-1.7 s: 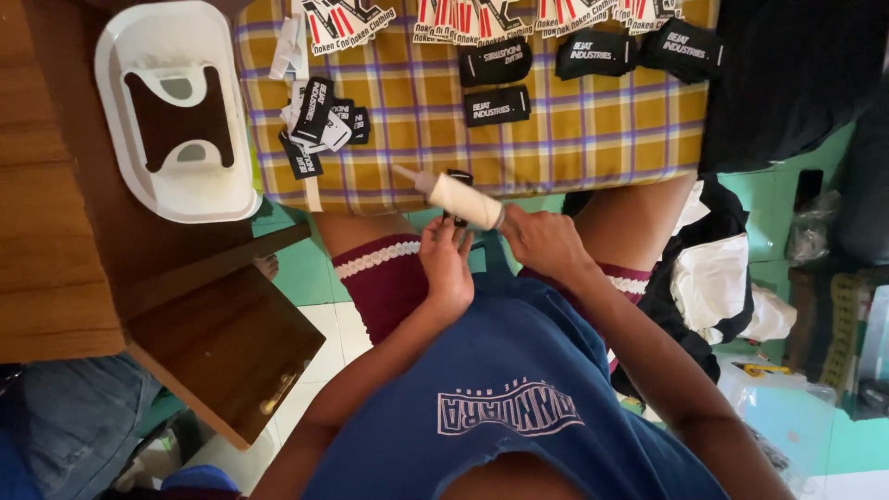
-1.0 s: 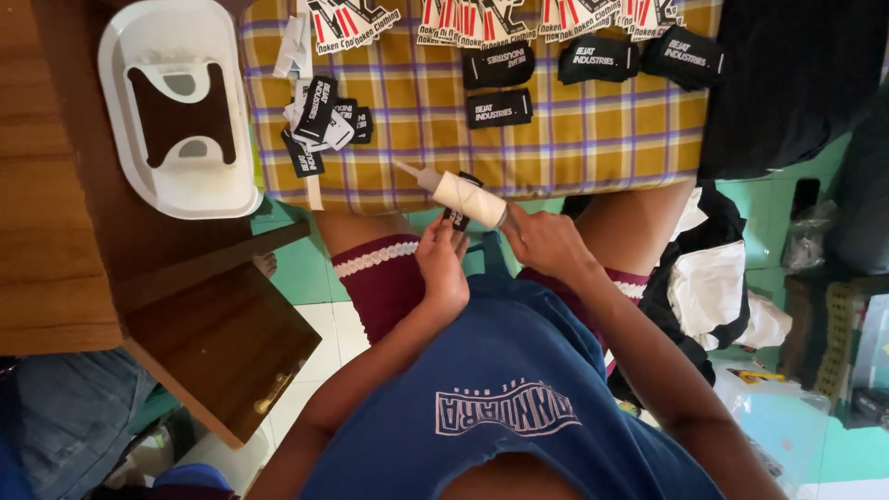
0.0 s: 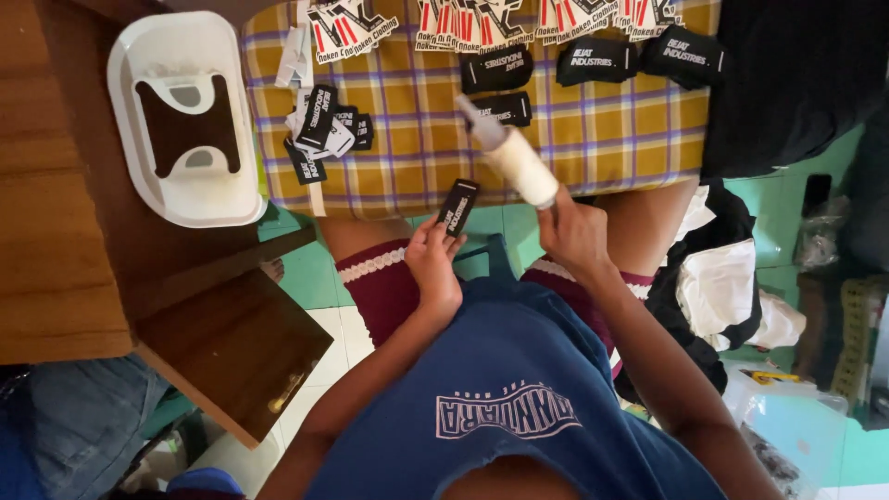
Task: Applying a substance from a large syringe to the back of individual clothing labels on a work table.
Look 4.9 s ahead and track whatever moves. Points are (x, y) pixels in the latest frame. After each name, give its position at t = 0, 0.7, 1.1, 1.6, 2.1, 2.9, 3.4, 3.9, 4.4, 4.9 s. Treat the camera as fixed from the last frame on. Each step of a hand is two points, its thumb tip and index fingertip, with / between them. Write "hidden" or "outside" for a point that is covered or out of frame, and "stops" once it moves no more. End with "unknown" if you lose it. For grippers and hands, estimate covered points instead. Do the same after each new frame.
large syringe with cardboard tube sleeve: (524, 167) (559, 163) (541, 119) (603, 85) (581, 55) (580, 60) (583, 85) (587, 92) (584, 91) (583, 84)
black clothing label: (457, 207) (450, 206) (503, 186) (503, 155) (497, 117) stops
left hand: (443, 225)/(441, 215) (446, 220)/(438, 218) (490, 193)/(500, 183) (488, 146)/(484, 146) (480, 105)/(474, 108) (476, 103)/(467, 117) (471, 104)/(467, 115) stops
right hand: (543, 202)/(555, 204) (565, 205)/(559, 226) (505, 192)/(516, 178) (527, 153)/(560, 152) (526, 112)/(545, 121) (523, 107)/(551, 118) (544, 112)/(553, 118) (548, 116)/(558, 127) (548, 120)/(557, 130) (541, 115)/(552, 124)

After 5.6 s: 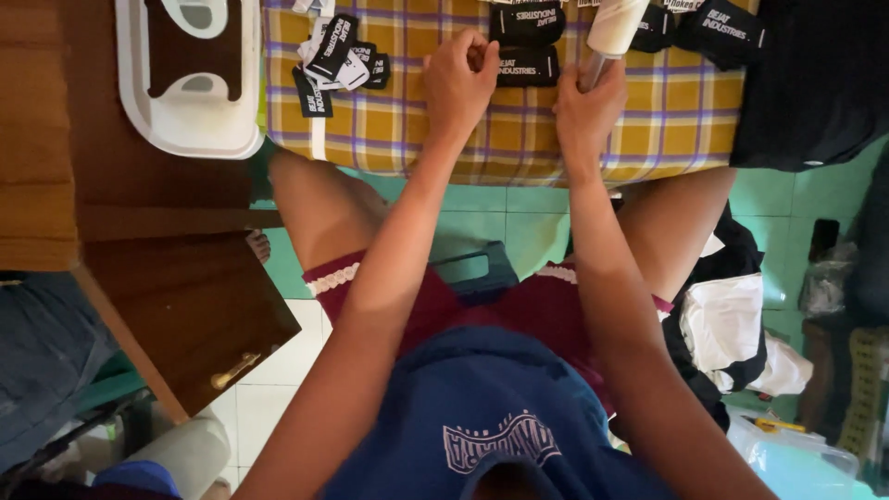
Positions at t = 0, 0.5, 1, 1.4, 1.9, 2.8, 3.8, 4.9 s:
large syringe with cardboard tube sleeve: (618, 24) (607, 29) (604, 31) (605, 37) (623, 23) (624, 18) (615, 39) (594, 55)
black clothing label with white back: (333, 46) (333, 46) (333, 46) (333, 46) (333, 46) (336, 42) (462, 46) (446, 63)
left hand: (496, 43)/(491, 62) (494, 45)/(489, 62) (496, 45)/(490, 62) (497, 46)/(488, 64) (487, 37)/(483, 65) (345, 55)/(328, 49) (445, 45)/(453, 43) (432, 58)/(437, 69)

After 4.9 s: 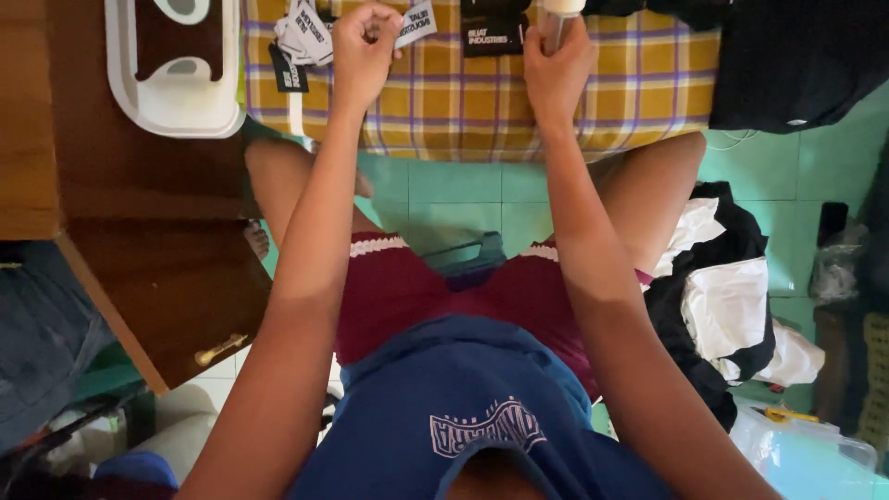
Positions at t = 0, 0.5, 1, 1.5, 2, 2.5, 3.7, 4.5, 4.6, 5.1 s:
large syringe with cardboard tube sleeve: (561, 7) (554, 34) (550, 33) (556, 26) (557, 20) (575, 3) (578, 28) (553, 114) (578, 118) (524, 115)
black clothing label with white back: (414, 22) (416, 34) (414, 34) (416, 30) (416, 30) (468, 35) (514, 81) (510, 95) (515, 90) (534, 86)
left hand: (397, 15)/(405, 27) (398, 15)/(402, 14) (395, 17)/outside (400, 17)/(403, 33) (399, 18)/(406, 19) (449, 39)/(451, 39) (503, 87)/(504, 73) (499, 101)/(501, 94) (501, 99)/(501, 88) (493, 92)/(488, 109)
right hand: (533, 24)/(544, 25) (538, 23)/(547, 39) (536, 23)/(544, 34) (535, 29)/(545, 38) (532, 27)/(539, 34) (540, 21)/(555, 19) (538, 92)/(546, 75) (537, 164)/(523, 203) (564, 174)/(554, 190) (517, 158)/(504, 178)

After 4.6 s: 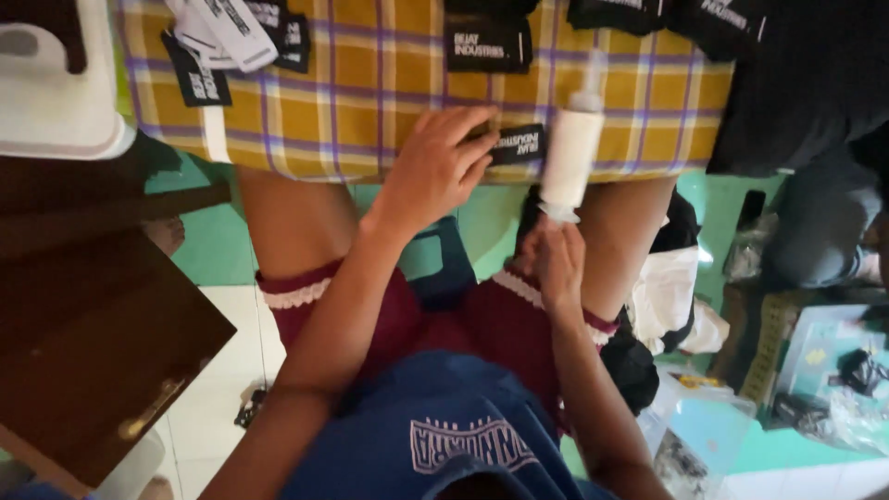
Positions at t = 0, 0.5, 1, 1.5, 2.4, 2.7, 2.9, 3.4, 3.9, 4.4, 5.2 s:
large syringe with cardboard tube sleeve: (571, 158) (514, 158) (513, 160) (569, 187) (555, 173) (522, 179) (513, 169) (605, 179) (603, 165) (601, 164) (580, 148)
black clothing label with white back: (514, 144) (541, 150) (541, 152) (516, 153) (512, 154) (499, 156) (491, 155) (542, 163) (547, 153) (501, 53) (507, 50)
left hand: (497, 153)/(496, 137) (491, 151)/(482, 168) (491, 162)/(479, 162) (502, 161)/(479, 154) (491, 165)/(452, 168) (496, 156)/(455, 165) (491, 163)/(455, 165) (521, 159)/(546, 153) (551, 142)/(557, 136) (486, 49)/(475, 40) (504, 79)/(505, 48)
right hand: (552, 222)/(539, 236) (506, 210)/(488, 227) (501, 214)/(485, 245) (535, 231)/(520, 241) (527, 228)/(520, 227) (510, 230)/(498, 254) (518, 221)/(507, 241) (568, 227)/(547, 230) (568, 217)/(551, 213) (569, 215)/(557, 196) (551, 205)/(529, 205)

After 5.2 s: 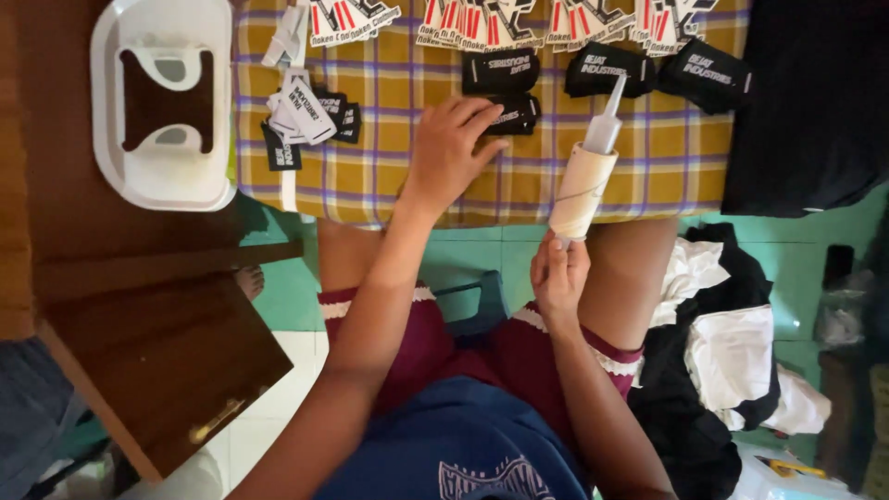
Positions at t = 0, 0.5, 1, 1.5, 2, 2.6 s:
black clothing label with white back: (511, 114) (511, 114) (501, 117) (510, 175) stops
stack of black clothing labels: (511, 117) (511, 117) (500, 117) (510, 174) stops
left hand: (506, 136)/(503, 112) (484, 121)/(484, 116) (498, 135)/(482, 118) (507, 191)/(504, 160) (509, 184)/(508, 169) (509, 185)/(503, 177)

